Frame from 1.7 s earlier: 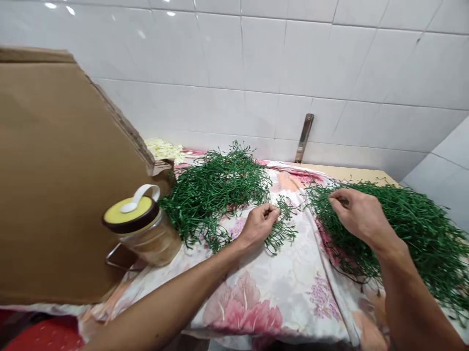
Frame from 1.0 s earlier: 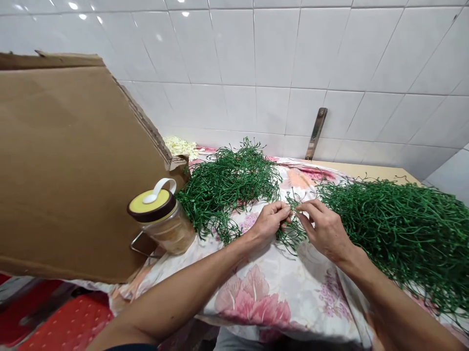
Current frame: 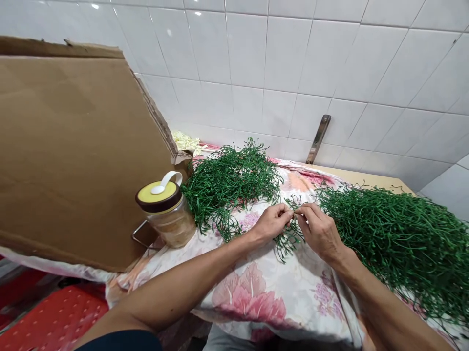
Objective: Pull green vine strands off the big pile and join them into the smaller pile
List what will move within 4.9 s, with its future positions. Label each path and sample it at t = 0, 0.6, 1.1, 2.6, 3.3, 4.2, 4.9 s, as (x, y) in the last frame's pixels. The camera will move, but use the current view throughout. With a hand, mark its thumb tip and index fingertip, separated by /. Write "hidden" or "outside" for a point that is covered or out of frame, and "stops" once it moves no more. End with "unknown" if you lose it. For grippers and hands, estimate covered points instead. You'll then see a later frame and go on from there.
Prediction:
small bunch of green vine strands: (289, 234) (291, 229) (290, 230) (289, 231) (286, 220) (289, 229) (291, 227)
left hand: (295, 213)/(289, 221) (296, 211)/(290, 220) (298, 212)/(290, 219) (295, 212)/(294, 216) (287, 199)/(285, 205) (298, 212)/(291, 218) (293, 215)/(292, 221)
right hand: (299, 216)/(295, 215) (305, 213)/(298, 209) (310, 213)/(304, 206) (298, 216)/(298, 218) (322, 209)/(323, 210) (297, 215)/(294, 212) (299, 217)/(294, 218)

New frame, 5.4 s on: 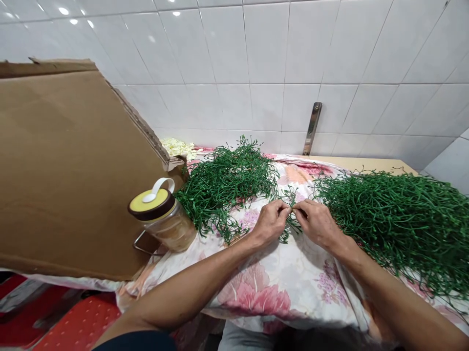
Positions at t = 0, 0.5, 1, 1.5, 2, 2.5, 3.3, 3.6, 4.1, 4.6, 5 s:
left hand: (290, 209)/(290, 215) (293, 209)/(289, 216) (289, 211)/(287, 218) (287, 202)/(284, 207) (286, 204)/(284, 213) (291, 208)/(290, 214) (294, 210)/(293, 215) (292, 202)/(286, 210) (294, 204)/(293, 209) (290, 204)/(291, 207) (292, 211)/(298, 205)
right hand: (296, 210)/(290, 211) (297, 210)/(292, 212) (305, 205)/(302, 208) (342, 188)/(336, 184) (333, 191)/(330, 190) (299, 207)/(297, 210) (315, 196)/(314, 198) (337, 188)/(336, 190) (291, 213)/(291, 215) (292, 208)/(291, 213) (295, 210)/(290, 208)

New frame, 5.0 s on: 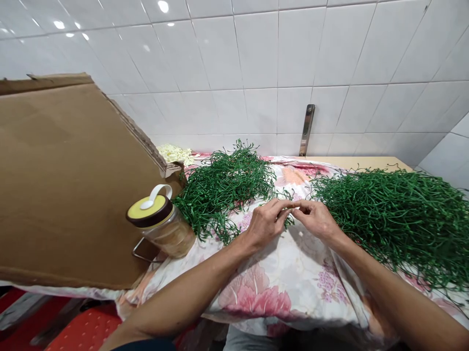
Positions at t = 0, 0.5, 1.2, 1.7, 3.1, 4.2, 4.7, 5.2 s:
left hand: (289, 212)/(295, 205) (286, 205)/(286, 210) (285, 199)/(281, 206) (290, 203)/(286, 211) unknown
right hand: (292, 211)/(288, 209) (289, 210)/(286, 212) (296, 208)/(288, 201) (293, 206)/(291, 206) (292, 209)/(292, 213) (297, 209)/(299, 219) (313, 189)/(316, 196) (326, 185)/(328, 178)

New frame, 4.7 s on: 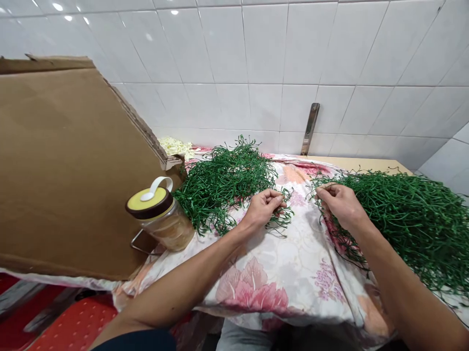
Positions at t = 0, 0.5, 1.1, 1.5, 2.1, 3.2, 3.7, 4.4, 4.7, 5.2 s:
small bunch of green vine strands: (281, 214) (284, 214) (285, 219) (287, 210) (287, 201) (285, 211) (278, 219) stops
left hand: (287, 196)/(282, 199) (287, 196)/(280, 197) (290, 201)/(287, 203) (285, 196)/(287, 198) (284, 207)/(289, 200) (292, 207)/(289, 208) (290, 199)/(284, 204) (293, 203)/(284, 207) (294, 206)/(287, 210) (290, 203)/(285, 208)
right hand: (315, 188)/(318, 195) (327, 185)/(330, 178) (292, 210)/(292, 211) (302, 199)/(302, 203) (316, 186)/(316, 190) (307, 192)/(308, 195) (309, 191)/(310, 194) (305, 193)/(307, 198) (305, 196)/(306, 201) (308, 198)/(304, 198)

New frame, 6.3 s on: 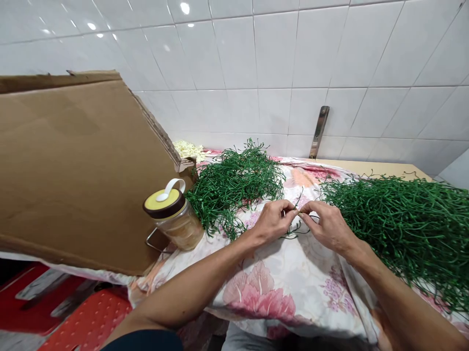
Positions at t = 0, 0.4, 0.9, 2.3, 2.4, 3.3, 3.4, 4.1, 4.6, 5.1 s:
left hand: (297, 212)/(295, 217) (294, 215)/(294, 219) (291, 213)/(292, 216) (300, 206)/(291, 213) (302, 208)/(293, 215) (306, 218)/(296, 224) (305, 218)/(297, 224) (302, 214)/(294, 220) (302, 215)/(294, 220) (306, 220)/(300, 226)
right hand: (303, 214)/(301, 215) (304, 216)/(303, 219) (303, 211)/(301, 213) (353, 178)/(348, 175) (352, 179)/(348, 175) (307, 220)/(304, 222) (307, 219)/(304, 221) (306, 214)/(301, 216) (307, 214)/(304, 217) (323, 199)/(318, 199)

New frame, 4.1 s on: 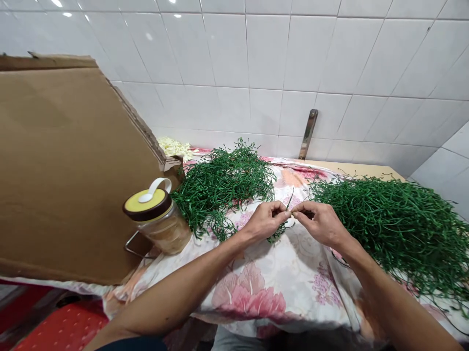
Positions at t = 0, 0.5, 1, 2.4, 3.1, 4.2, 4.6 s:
right hand: (296, 214)/(292, 216) (297, 213)/(294, 216) (312, 198)/(308, 198) (293, 215)/(292, 217) (297, 212)/(296, 215) stops

